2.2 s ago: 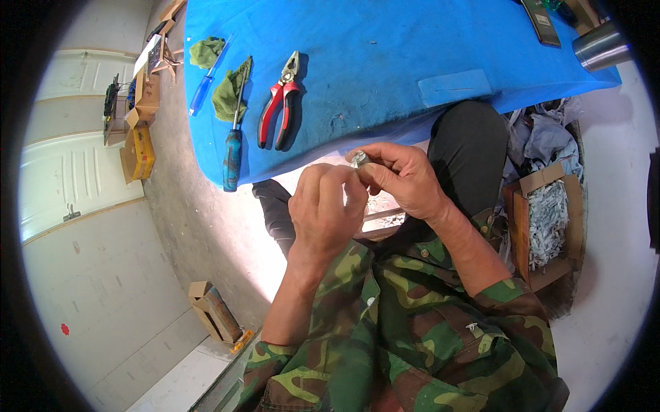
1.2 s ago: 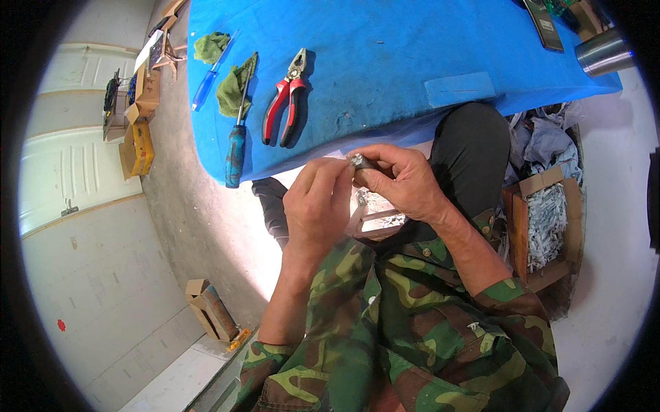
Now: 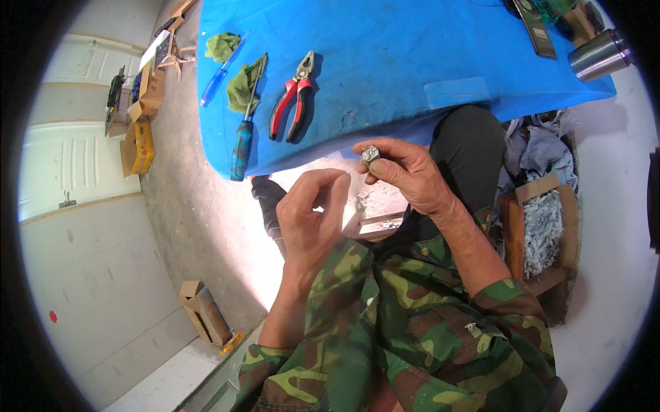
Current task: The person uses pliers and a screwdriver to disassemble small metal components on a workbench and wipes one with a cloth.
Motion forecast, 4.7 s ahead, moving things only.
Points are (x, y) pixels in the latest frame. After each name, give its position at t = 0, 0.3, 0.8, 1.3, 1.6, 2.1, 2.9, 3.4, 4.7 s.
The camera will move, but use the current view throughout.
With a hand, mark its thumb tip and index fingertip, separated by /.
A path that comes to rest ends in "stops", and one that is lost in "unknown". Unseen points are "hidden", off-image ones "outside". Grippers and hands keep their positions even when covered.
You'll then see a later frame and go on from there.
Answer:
small grey metal component: (371, 158) (366, 162) (362, 173) (368, 170) (371, 163) (372, 156) (365, 161) (362, 169) (354, 177)
left hand: (342, 181)/(339, 175) (351, 174)/(349, 163) (342, 178)/(345, 173) (297, 177)/(302, 174) (303, 193)/(304, 191) (293, 201)/(300, 193) (346, 190)/(338, 181) (339, 183)/(336, 182) (332, 187)/(329, 192)
right hand: (372, 166)/(356, 149) (371, 171)/(355, 155) (366, 181)/(352, 167) (374, 162)/(355, 154) (378, 154)/(361, 149) (375, 153)/(372, 143) (378, 154)/(372, 150) (373, 164)/(358, 162) (358, 177)/(351, 168)

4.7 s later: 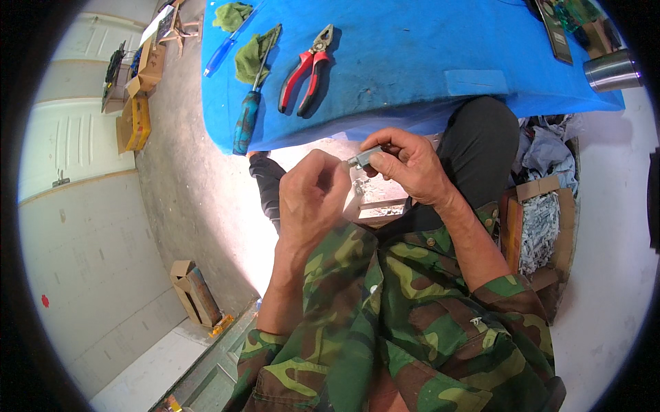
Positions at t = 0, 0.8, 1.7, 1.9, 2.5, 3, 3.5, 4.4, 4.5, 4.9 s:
small grey metal component: (366, 158) (372, 167) (368, 169) (369, 163) (387, 131) (386, 125) (386, 128) (382, 130) stops
red and black pliers: (310, 63) (310, 63) (310, 63) (310, 63) (311, 63) (319, 125) (353, 181) (348, 176) (348, 176) (345, 170)
left hand: (343, 166)/(338, 172) (358, 185)/(351, 178) (355, 180)/(353, 170) (344, 171)/(337, 159) (326, 92)/(289, 74) (307, 147)/(320, 134) (330, 214)/(364, 182) (354, 212)/(347, 173) (352, 210)/(345, 171) (339, 199)/(328, 160)
right hand: (371, 158)/(363, 148) (376, 169)/(369, 162) (372, 168)/(363, 167) (376, 160)/(367, 159) (397, 129)/(387, 127) (397, 124)/(390, 123) (397, 126)/(390, 125) (393, 129)/(386, 129) (392, 129)/(385, 129) (387, 131)/(381, 130)

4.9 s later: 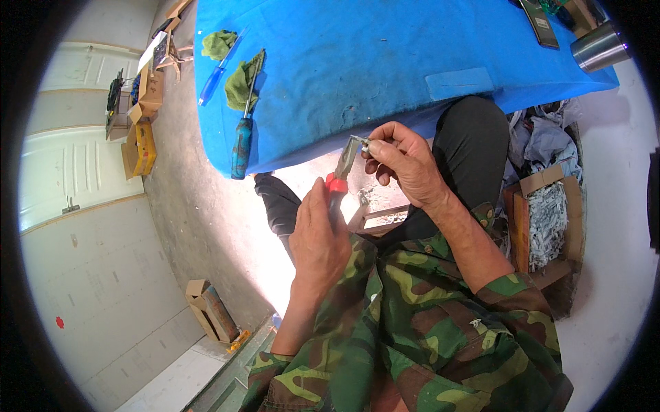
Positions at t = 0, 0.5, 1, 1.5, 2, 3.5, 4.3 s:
small grey metal component: (365, 146) (365, 149) (365, 151) (364, 153) (367, 152) (369, 161) (365, 163)
red and black pliers: (336, 185) (337, 184) (340, 187) (337, 187) (327, 175) (323, 190) (319, 204)
left hand: (335, 214)/(320, 177) (333, 211)/(316, 175) (347, 217)/(321, 175) (340, 212)/(328, 183) (326, 183)/(307, 175) (316, 213)/(309, 190) (336, 228)/(336, 214)
right hand: (373, 144)/(369, 143) (371, 147)/(368, 146) (369, 150)/(368, 150) (370, 149)/(368, 150) (369, 151)/(370, 154) (361, 170)/(366, 157) (356, 176)/(354, 163)

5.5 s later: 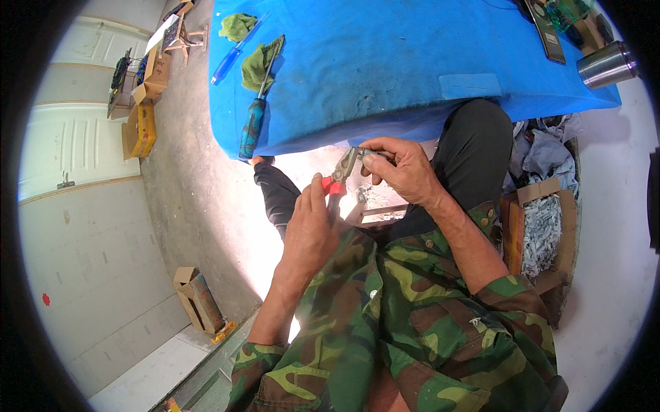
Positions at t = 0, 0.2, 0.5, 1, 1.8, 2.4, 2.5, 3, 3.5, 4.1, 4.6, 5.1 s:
small grey metal component: (374, 154) (374, 155) (376, 149) (366, 153) (365, 164) (362, 173) (363, 173) (372, 179) (369, 185) (365, 178) (365, 171) (378, 154)
red and black pliers: (333, 186) (334, 186) (333, 174) (337, 172) (342, 201) (344, 214) (345, 216) (338, 214) (331, 216) (315, 207) (320, 208) (321, 208)
left hand: (333, 211)/(320, 175) (335, 212)/(323, 179) (332, 189)/(320, 176) (335, 182)/(321, 176) (350, 246)/(333, 198) (350, 250)/(355, 223) (351, 247)/(361, 227) (348, 236)/(344, 228) (329, 235)/(327, 222) (322, 224)/(313, 212) (325, 226)/(318, 215) (328, 224)/(321, 214)
right hand: (366, 160)/(357, 153) (367, 160)/(358, 154) (371, 152)/(363, 151) (365, 154)/(359, 160) (361, 170)/(355, 176) (360, 178)/(350, 184) (360, 180)/(349, 184) (360, 189)/(351, 179) (352, 200)/(353, 187) (355, 184)/(350, 179) (371, 167)/(361, 171) (382, 157)/(372, 150)

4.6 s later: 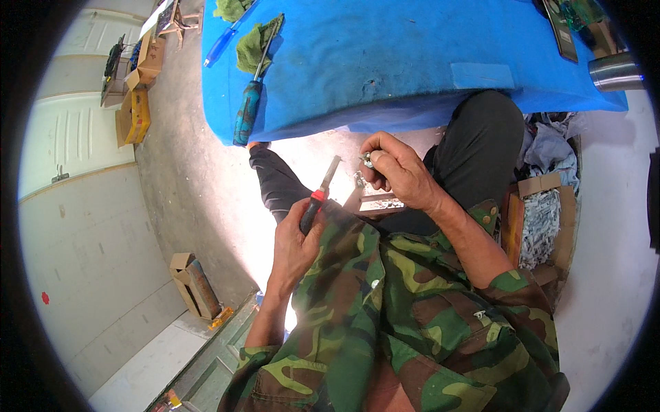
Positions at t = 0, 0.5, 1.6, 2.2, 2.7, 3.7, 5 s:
small grey metal component: (368, 160) (383, 142) (412, 113) (411, 130) (410, 129) (382, 135) (381, 144)
red and black pliers: (319, 197) (320, 196) (332, 193) (318, 176) (331, 170) (344, 185) (340, 181)
left hand: (324, 216)/(316, 204) (327, 214)/(320, 203) (338, 212)/(333, 201) (328, 195)/(320, 182) (341, 192)/(331, 171) (352, 211)/(345, 185) (340, 206)/(332, 174)
right hand: (375, 156)/(364, 159) (387, 146)/(376, 138) (425, 105)/(406, 121) (421, 117)/(403, 145) (420, 117)/(406, 146) (393, 138)/(383, 143) (379, 152)/(382, 144)

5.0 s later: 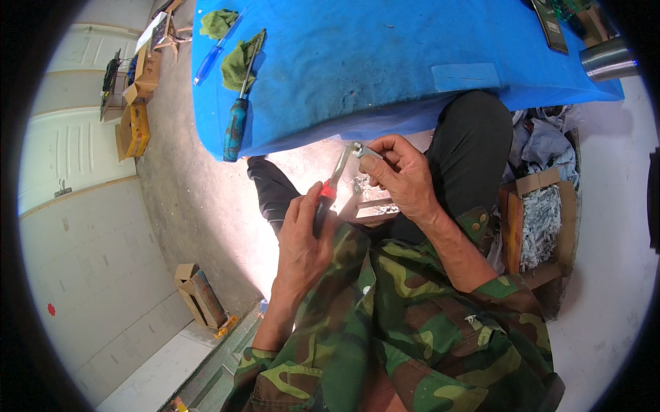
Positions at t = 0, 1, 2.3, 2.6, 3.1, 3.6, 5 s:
small grey metal component: (366, 153) (365, 158) (363, 159) (365, 159) (363, 160) (358, 166) (358, 164)
left hand: (329, 216)/(320, 185) (331, 217)/(320, 187) (331, 216)/(319, 192) (334, 218)/(326, 197) (326, 220)/(317, 193) (324, 225)/(318, 198) (316, 226)/(312, 194)
right hand: (363, 161)/(367, 153) (362, 165)/(366, 157) (358, 167)/(364, 156) (359, 169)/(366, 158) (360, 166)/(360, 160) (357, 172)/(355, 169) (363, 166)/(356, 171)

